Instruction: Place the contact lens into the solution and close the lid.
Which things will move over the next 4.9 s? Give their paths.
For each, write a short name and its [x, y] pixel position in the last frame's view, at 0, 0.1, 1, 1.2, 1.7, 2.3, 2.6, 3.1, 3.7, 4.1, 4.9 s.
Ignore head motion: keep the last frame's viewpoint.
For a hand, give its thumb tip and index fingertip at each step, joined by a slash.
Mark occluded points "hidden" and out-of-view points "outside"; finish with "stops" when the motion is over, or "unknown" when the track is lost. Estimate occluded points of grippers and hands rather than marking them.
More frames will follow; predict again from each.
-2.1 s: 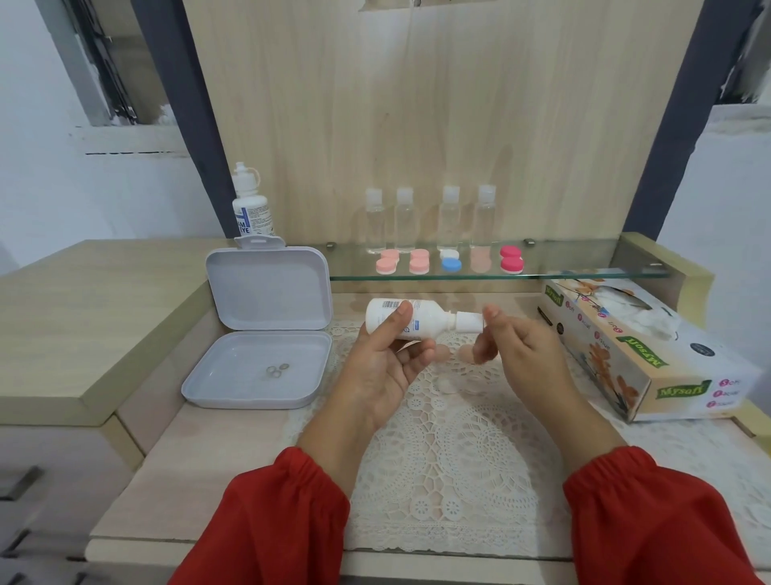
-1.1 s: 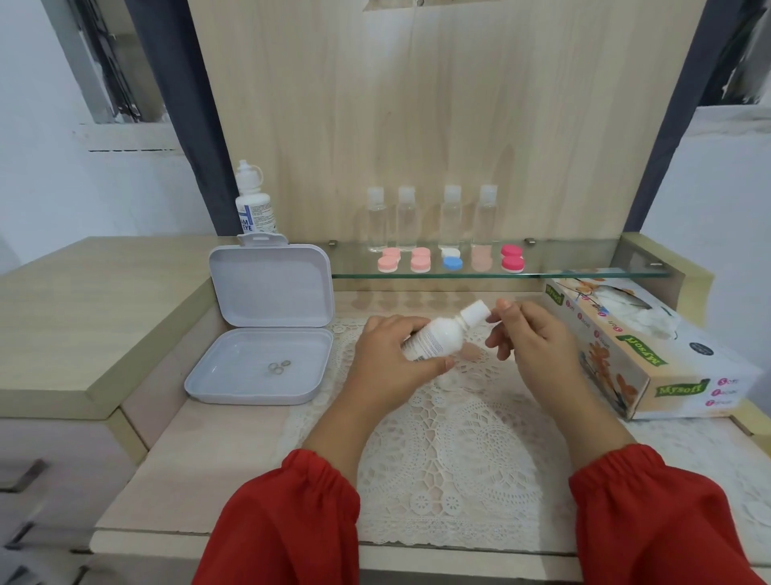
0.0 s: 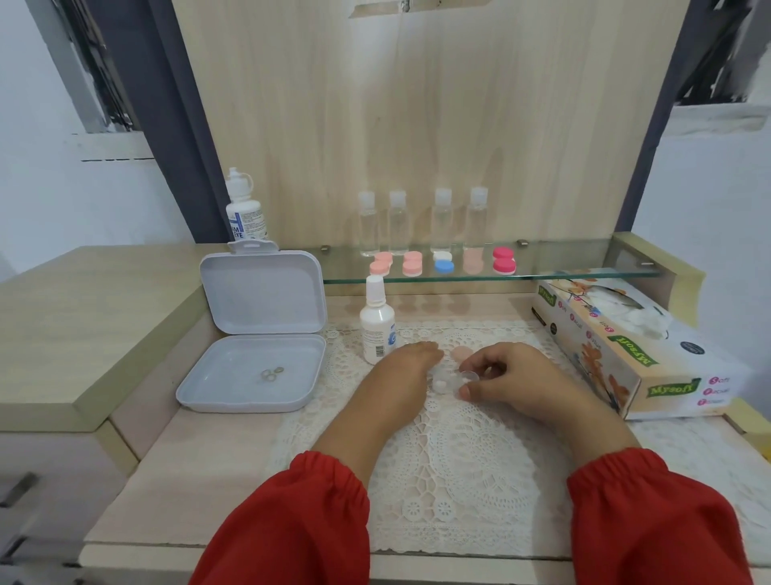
light pink lens case lid: [461, 353] [461, 353] [461, 353] [461, 353] [461, 353] [461, 353] [461, 353] [461, 353] [474, 362] [455, 373] [456, 374]
left hand: [417, 368]/[443, 339] [411, 369]/[433, 359] [448, 376]/[451, 364] [445, 380]/[455, 363] [452, 388]/[461, 344] [441, 387]/[455, 358] [449, 382]/[451, 354] [448, 383]/[452, 357] [439, 376]/[444, 369] [437, 371]/[445, 364] [440, 379]/[445, 362]
right hand: [455, 393]/[459, 374] [456, 392]/[460, 374] [453, 394]/[458, 376] [452, 394]/[456, 375] [452, 394]/[457, 377] [454, 394]/[457, 376] [454, 394]/[456, 376] [454, 394]/[456, 375] [467, 360]/[459, 339] [456, 377]/[446, 334] [455, 380]/[447, 335]

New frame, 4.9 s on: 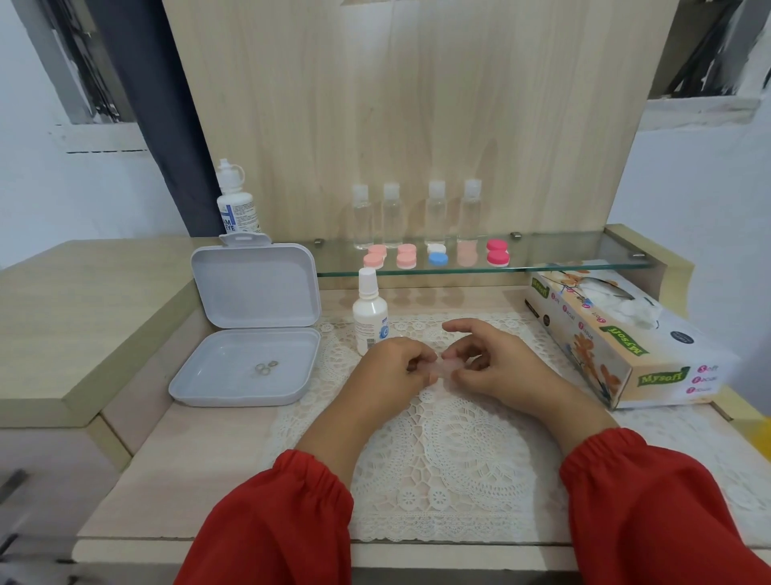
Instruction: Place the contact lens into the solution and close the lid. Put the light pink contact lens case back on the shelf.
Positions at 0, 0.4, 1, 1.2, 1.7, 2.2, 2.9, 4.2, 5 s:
light pink contact lens case: [438, 368] [439, 368] [440, 369] [438, 372] [440, 370] [440, 370] [440, 373] [476, 321] [525, 250]
light pink lens case lid: [428, 368] [429, 368] [428, 369] [430, 371] [429, 370] [429, 370] [430, 373] [467, 314] [523, 244]
light pink lens case lid: [451, 365] [450, 367] [451, 367] [450, 371] [452, 369] [452, 368] [452, 370] [486, 327] [527, 256]
left hand: [434, 370]/[439, 353] [435, 369]/[440, 354] [435, 369]/[439, 353] [437, 368]/[442, 358] [436, 370]/[440, 353] [434, 371]/[438, 354] [435, 371]/[439, 354] [417, 342]/[425, 330] [416, 343]/[427, 327]
right hand: [449, 372]/[441, 327] [458, 376]/[445, 312] [442, 382]/[445, 309] [436, 384]/[440, 322] [444, 385]/[441, 323] [447, 383]/[442, 319] [446, 384]/[442, 340] [481, 336]/[477, 309] [528, 254]/[530, 245]

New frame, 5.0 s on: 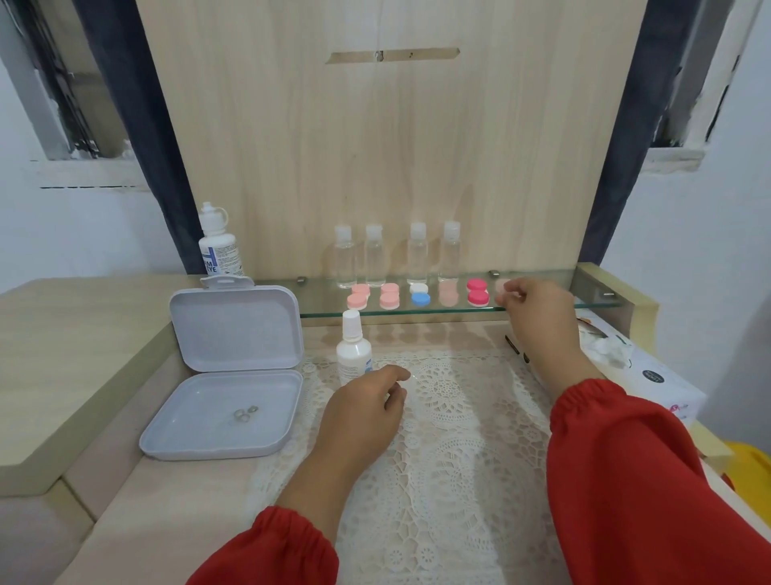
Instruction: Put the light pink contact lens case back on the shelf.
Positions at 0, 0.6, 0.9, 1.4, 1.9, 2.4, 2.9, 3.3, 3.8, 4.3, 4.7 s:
small white solution bottle: [354, 353] [354, 353] [354, 353] [354, 353] [354, 353] [354, 353] [356, 350] [397, 367] [398, 367] [302, 230] [305, 261]
left hand: [401, 385]/[411, 368] [397, 383]/[409, 367] [398, 382]/[408, 366] [346, 345]/[346, 345] [338, 350]/[332, 341] [339, 357]/[328, 338] [383, 356]/[341, 329] [401, 383]/[400, 340] [410, 381]/[398, 339] [318, 233]/[295, 212] [321, 267]/[295, 244]
right hand: [507, 294]/[508, 285] [483, 290]/[474, 289] [486, 290]/[475, 290] [449, 289]/[442, 289] [422, 291]/[416, 298] [389, 304]/[383, 301] [423, 343]/[412, 334] [428, 351]/[421, 325] [438, 344]/[426, 335] [402, 270]/[394, 279] [393, 273]/[387, 281]

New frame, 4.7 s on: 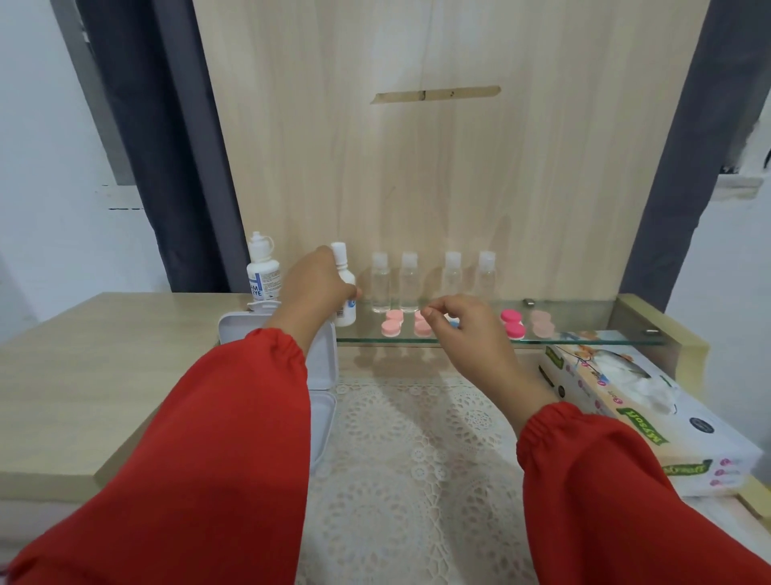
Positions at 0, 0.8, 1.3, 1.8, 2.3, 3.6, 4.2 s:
white tissue: [644, 390] [633, 384] [590, 335] [490, 402] [440, 467] [483, 531] [529, 482]
left hand: [357, 294]/[334, 271] [540, 431]/[613, 389] [517, 414]/[555, 373] [371, 422]/[399, 401] [427, 440]/[436, 426] [478, 538]/[505, 492] [493, 491]/[544, 472]
right hand: [428, 305]/[421, 312] [663, 385]/[657, 378] [614, 314]/[604, 307] [473, 436]/[485, 406] [447, 434]/[433, 414] [567, 396]/[532, 386] [568, 393]/[532, 385]

